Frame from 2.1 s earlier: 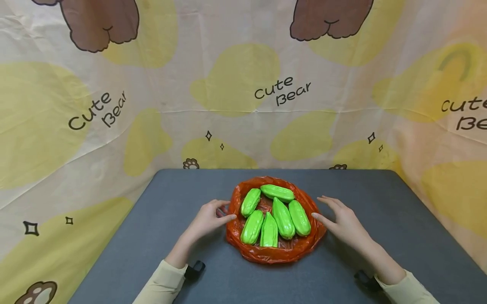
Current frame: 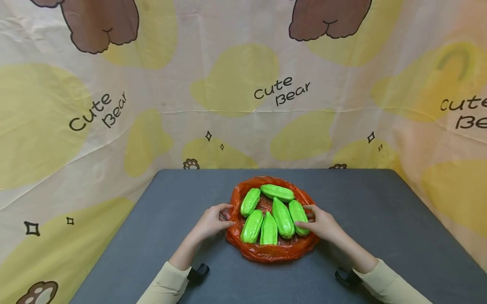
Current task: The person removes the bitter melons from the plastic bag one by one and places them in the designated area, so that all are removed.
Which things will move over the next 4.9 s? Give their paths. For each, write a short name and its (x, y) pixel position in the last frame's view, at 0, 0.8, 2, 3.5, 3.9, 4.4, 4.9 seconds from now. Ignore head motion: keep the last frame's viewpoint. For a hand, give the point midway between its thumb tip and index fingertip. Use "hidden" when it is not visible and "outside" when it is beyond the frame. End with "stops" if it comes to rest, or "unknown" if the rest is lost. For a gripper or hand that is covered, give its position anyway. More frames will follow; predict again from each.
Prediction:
green oval bitter melon: (299, 218) (299, 217) (307, 208) (327, 196) (332, 195) (337, 195) (340, 195)
right hand: (297, 215) (298, 216) (305, 209) (325, 197) (332, 195) (335, 195) (338, 195)

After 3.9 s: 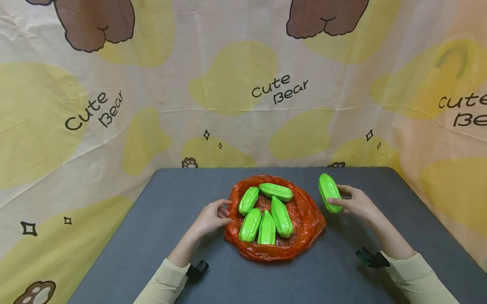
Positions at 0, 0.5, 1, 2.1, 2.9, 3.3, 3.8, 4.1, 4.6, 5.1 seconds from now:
green oval bitter melon: (330, 193) (335, 193) (338, 193) (340, 194) (340, 196) (339, 197) stops
right hand: (330, 193) (333, 193) (336, 194) (340, 194) (340, 195) (339, 197) (338, 199) (337, 198) (337, 198) (341, 198)

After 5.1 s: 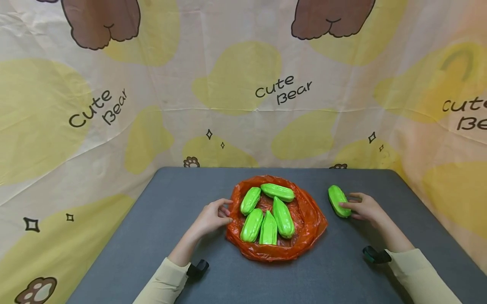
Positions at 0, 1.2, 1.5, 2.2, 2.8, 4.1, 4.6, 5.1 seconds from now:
right hand: (343, 199) (340, 198) (332, 197) (313, 195) (302, 198) (284, 212) (281, 214) (281, 215)

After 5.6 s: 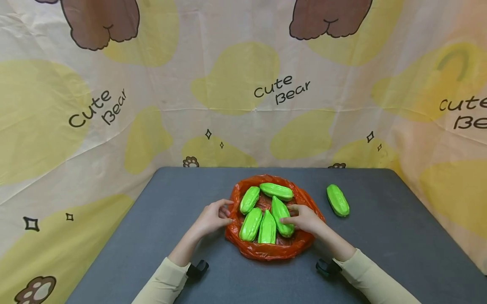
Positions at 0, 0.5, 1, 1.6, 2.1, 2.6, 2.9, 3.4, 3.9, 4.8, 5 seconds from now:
green pointed bitter melon: (282, 217) (284, 216) (288, 213) (295, 209) (305, 205) (314, 202) (318, 200) (327, 196) (338, 193) (353, 190) (356, 191)
right hand: (280, 215) (283, 214) (286, 211) (293, 207) (303, 203) (313, 200) (318, 198) (328, 193) (338, 190) (355, 188) (358, 189)

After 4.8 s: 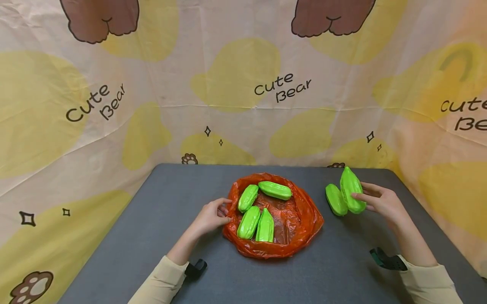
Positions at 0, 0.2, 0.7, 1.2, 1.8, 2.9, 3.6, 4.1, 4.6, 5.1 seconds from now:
green pointed bitter melon: (352, 190) (354, 191) (361, 194) (363, 197) (362, 199) (355, 200) stops
right hand: (354, 188) (357, 189) (362, 192) (365, 194) (364, 197) (357, 197) (357, 197) (358, 195) (365, 191) (363, 186)

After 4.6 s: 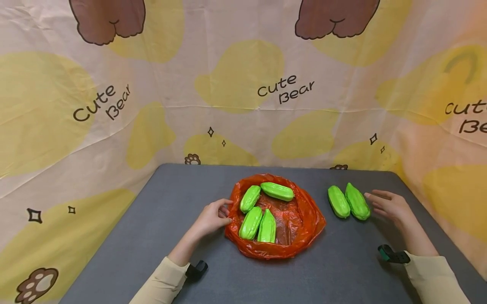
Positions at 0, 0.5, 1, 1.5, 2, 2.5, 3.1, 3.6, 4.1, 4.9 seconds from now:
right hand: (368, 193) (366, 188) (355, 187) (339, 188) (326, 189) (315, 189) (294, 199) (278, 211) (269, 219) (266, 223)

